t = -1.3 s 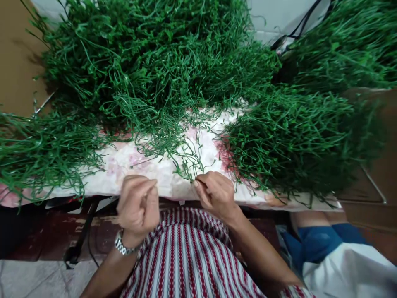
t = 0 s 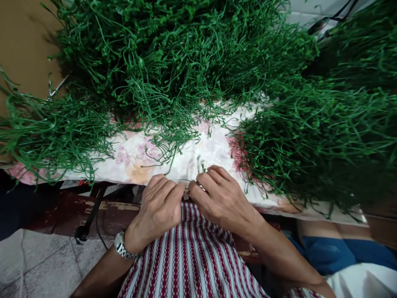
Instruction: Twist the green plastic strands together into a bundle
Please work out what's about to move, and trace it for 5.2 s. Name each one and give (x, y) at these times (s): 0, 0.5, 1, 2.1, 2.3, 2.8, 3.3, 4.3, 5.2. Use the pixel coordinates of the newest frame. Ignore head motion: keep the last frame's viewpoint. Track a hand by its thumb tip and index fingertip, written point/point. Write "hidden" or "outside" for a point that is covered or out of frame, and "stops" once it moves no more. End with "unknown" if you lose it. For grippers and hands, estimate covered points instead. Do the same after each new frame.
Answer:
small bunch of green plastic strands: (189, 182) (191, 191) (189, 177) (188, 193) (189, 205) (189, 197) (192, 201) (188, 205) (187, 207)
left hand: (176, 191)/(187, 187) (183, 192)/(190, 195) (177, 188)/(185, 187) (178, 191)/(180, 200) (181, 193)/(181, 206) (180, 190)/(184, 198) (187, 190)/(190, 196) (184, 187)/(189, 190) (185, 189)/(189, 196)
right hand: (196, 189)/(196, 192) (193, 187)/(190, 179) (197, 196)/(195, 184) (217, 187)/(213, 178) (189, 197)/(188, 191) (185, 199)/(189, 189) (198, 189)/(194, 187) (196, 187)/(190, 187) (185, 199)/(190, 192)

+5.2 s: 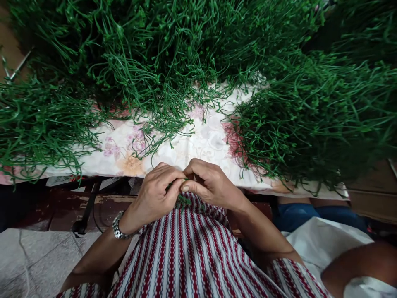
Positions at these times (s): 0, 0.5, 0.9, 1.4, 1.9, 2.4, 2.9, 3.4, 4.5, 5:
small bunch of green plastic strands: (183, 195) (181, 206) (174, 187) (177, 188) (178, 183) (177, 187) (177, 184) (173, 196) (178, 195) (178, 193)
left hand: (181, 178)/(185, 184) (181, 193)/(181, 205) (181, 173)/(182, 175) (182, 171)/(181, 174) (182, 169)/(183, 175) (179, 175)/(175, 183) (181, 168)/(179, 175) (179, 182)/(175, 188) (180, 176)/(175, 182) (182, 179)/(177, 184)
right hand: (181, 188)/(186, 181) (189, 207)/(197, 204) (200, 162)/(199, 170) (182, 180)/(186, 183) (186, 171)/(187, 173) (187, 180)/(192, 185) (180, 175)/(185, 174) (185, 193)/(191, 191) (188, 181)/(188, 184) (187, 178)/(191, 183)

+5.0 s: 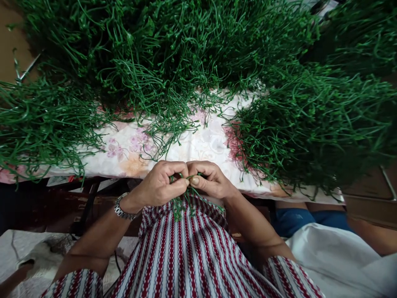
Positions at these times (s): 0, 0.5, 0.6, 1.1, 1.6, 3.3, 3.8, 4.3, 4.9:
small bunch of green plastic strands: (181, 195) (187, 189) (189, 189) (190, 189) (167, 203) (170, 194) (175, 192) (182, 179) (202, 164)
left hand: (185, 181)/(180, 186) (185, 173)/(183, 181) (184, 172)/(184, 180) (185, 172)/(183, 180) (179, 178)/(174, 186) (175, 158)/(173, 163) (180, 161)/(178, 165) (186, 140)/(181, 143) (211, 151)/(210, 151)
right hand: (191, 180)/(194, 186) (191, 166)/(197, 177) (192, 166)/(197, 177) (192, 176)/(192, 180) (204, 190)/(202, 195) (199, 195)/(195, 195) (385, 81)/(379, 76) unknown

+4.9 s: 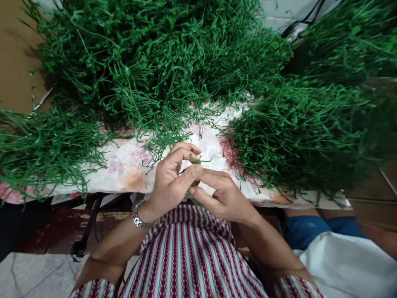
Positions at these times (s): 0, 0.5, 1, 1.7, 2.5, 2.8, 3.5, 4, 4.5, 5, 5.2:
small bunch of green plastic strands: (193, 175) (200, 180) (198, 180) (196, 181) (196, 183) (195, 193) (183, 190) (188, 177) (194, 202) (193, 183) (191, 184)
left hand: (199, 164)/(199, 164) (197, 183)/(201, 181) (191, 182)/(196, 186) (189, 183)/(194, 187) (186, 188)/(184, 200) (192, 198)/(180, 205) (185, 194)/(176, 202) (186, 176)/(186, 185) (180, 198)/(182, 213) (190, 176)/(186, 182) (190, 176)/(187, 179)
right hand: (193, 189)/(191, 187) (208, 180)/(202, 180) (201, 186)/(198, 181) (197, 188)/(201, 187) (198, 189)/(195, 196) (195, 204)/(191, 207) (198, 190)/(196, 196) (189, 181)/(188, 182) (199, 199)/(203, 207) (197, 174)/(196, 178) (191, 181)/(190, 181)

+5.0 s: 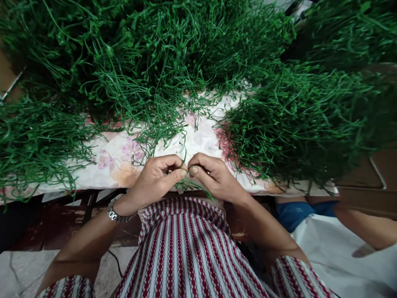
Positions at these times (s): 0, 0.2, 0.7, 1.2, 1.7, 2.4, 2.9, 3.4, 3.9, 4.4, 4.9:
small bunch of green plastic strands: (188, 178) (186, 178) (182, 175) (187, 176) (186, 177) (187, 190) (180, 184) (182, 178) (184, 180) (183, 177) (183, 175)
left hand: (185, 171)/(181, 176) (185, 170)/(182, 173) (181, 175)/(180, 175) (185, 181)/(184, 179) (184, 183)/(180, 189) (184, 197)/(176, 204) (179, 187)/(171, 191) (183, 178)/(176, 179) (183, 179)/(177, 181) (181, 175)/(180, 179) (182, 175)/(180, 177)
right hand: (192, 168)/(191, 172) (186, 176)/(185, 175) (184, 179)/(184, 172) (187, 181)/(189, 178) (188, 183)/(188, 180) (186, 199)/(191, 202) (188, 180)/(189, 185) (182, 183)/(181, 181) (182, 182)/(184, 181) (185, 178)/(180, 173) (186, 175)/(183, 176)

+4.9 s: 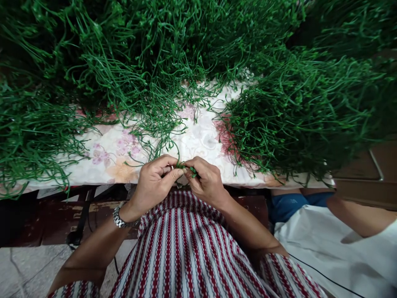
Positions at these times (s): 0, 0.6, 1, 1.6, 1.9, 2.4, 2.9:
small bunch of green plastic strands: (182, 169) (184, 178) (185, 183) (184, 191) (186, 189) (184, 175) (183, 181)
left hand: (182, 169)/(180, 171) (180, 173)/(174, 179) (185, 177)/(175, 184) (183, 177)/(176, 183) (180, 175)/(176, 180) (182, 168)/(178, 173) (184, 172)/(177, 177)
right hand: (186, 169)/(183, 170) (180, 182)/(183, 180) (184, 184)/(186, 185) (187, 181)/(189, 186) (203, 167)/(200, 173) (199, 167)/(191, 165) (186, 185)/(185, 181)

